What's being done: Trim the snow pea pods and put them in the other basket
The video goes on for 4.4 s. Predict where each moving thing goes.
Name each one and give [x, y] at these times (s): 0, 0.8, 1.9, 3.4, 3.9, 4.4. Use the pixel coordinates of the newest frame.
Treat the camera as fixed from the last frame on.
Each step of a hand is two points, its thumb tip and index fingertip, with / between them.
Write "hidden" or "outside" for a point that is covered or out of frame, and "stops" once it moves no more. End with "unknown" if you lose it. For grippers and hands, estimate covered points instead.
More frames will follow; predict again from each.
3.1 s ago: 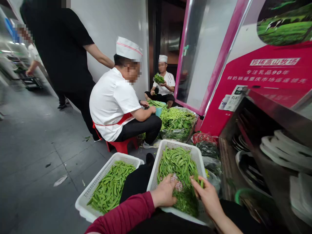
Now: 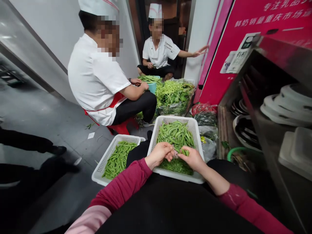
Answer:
first handful of snow pea pods: [184, 153] [190, 162] [172, 145] hidden hidden [185, 161]
left hand: [177, 147]/[174, 151] [178, 164]/[176, 166] [167, 158]/[168, 157] unknown
right hand: [179, 154]/[182, 155] [183, 163]/[182, 158] [174, 144]/[173, 144] unknown

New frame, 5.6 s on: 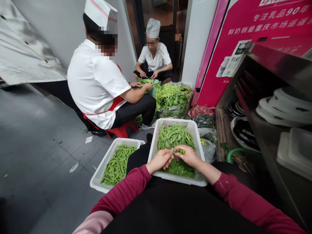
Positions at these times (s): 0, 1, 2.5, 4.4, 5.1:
left hand: [173, 152]/[173, 158] [174, 160]/[173, 166] [174, 156]/[174, 160] [168, 175]/[165, 176] [164, 168]/[167, 167]
right hand: [176, 153]/[174, 152] [183, 150]/[182, 145] [176, 158]/[176, 155] [111, 143]/[120, 140] [173, 135]/[171, 133]

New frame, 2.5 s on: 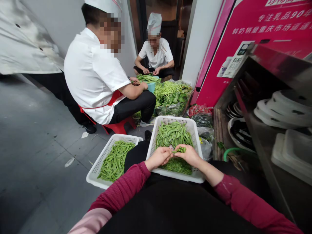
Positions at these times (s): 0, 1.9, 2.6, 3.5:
left hand: [173, 153]/[173, 157] [165, 172]/[163, 173] [162, 165]/[165, 164] [173, 152]/[174, 157]
right hand: [174, 155]/[175, 152] [109, 138]/[119, 135] [172, 132]/[170, 131] [177, 152]/[174, 151]

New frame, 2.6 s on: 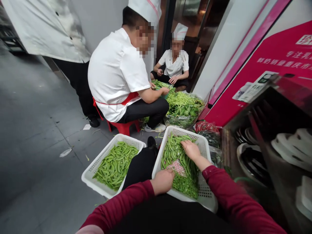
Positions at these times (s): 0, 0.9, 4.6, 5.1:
second handful of snow pea pods: hidden [187, 168] hidden [187, 197]
left hand: [170, 180]/[173, 180] [188, 170]/[187, 176] [177, 177]/[177, 177] [183, 196]/[177, 194]
right hand: [184, 146]/[181, 144] [190, 171]/[187, 168] unknown

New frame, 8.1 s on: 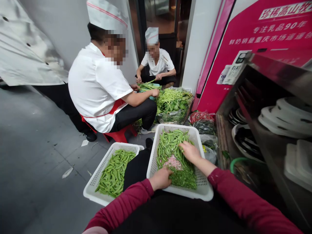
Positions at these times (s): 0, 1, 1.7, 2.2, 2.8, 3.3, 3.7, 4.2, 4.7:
second handful of snow pea pods: [183, 151] [195, 163] [182, 169] [185, 140] [185, 154] [197, 162] [197, 163] [184, 170] [180, 149]
left hand: [170, 180]/[172, 177] [173, 163]/[173, 169] [178, 167]/[177, 170] [171, 179]/[174, 168] [179, 156]/[180, 159] [173, 169]/[175, 175] [183, 176]/[184, 173] [177, 161]/[178, 169] [174, 177]/[176, 175]
right hand: [181, 148]/[179, 147] [192, 159]/[187, 158] [178, 170]/[179, 173] [185, 140]/[183, 141] [182, 154]/[184, 154] [186, 164]/[189, 164] [189, 164]/[190, 162] [177, 165]/[182, 168] [180, 147]/[179, 148]

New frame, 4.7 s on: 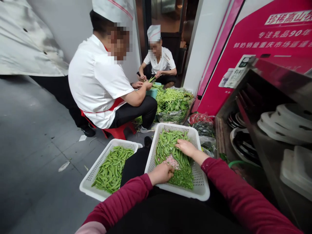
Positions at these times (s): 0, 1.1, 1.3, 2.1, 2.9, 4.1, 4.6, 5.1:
second handful of snow pea pods: [179, 148] [194, 169] [202, 166] [187, 165] [181, 156] [195, 167] [188, 174] [183, 163]
left hand: [172, 175]/[174, 174] [175, 172]/[172, 175] [173, 175]/[173, 170] [174, 167]/[172, 173] [175, 158]/[176, 162] [182, 177]/[179, 183] [177, 165]/[176, 173] [167, 171]/[167, 170]
right hand: [179, 146]/[178, 147] [187, 164]/[187, 161] [197, 159]/[197, 156] [186, 155]/[186, 157] [181, 157]/[181, 155] [188, 164]/[189, 158] [184, 165]/[185, 168] [184, 164]/[184, 166]

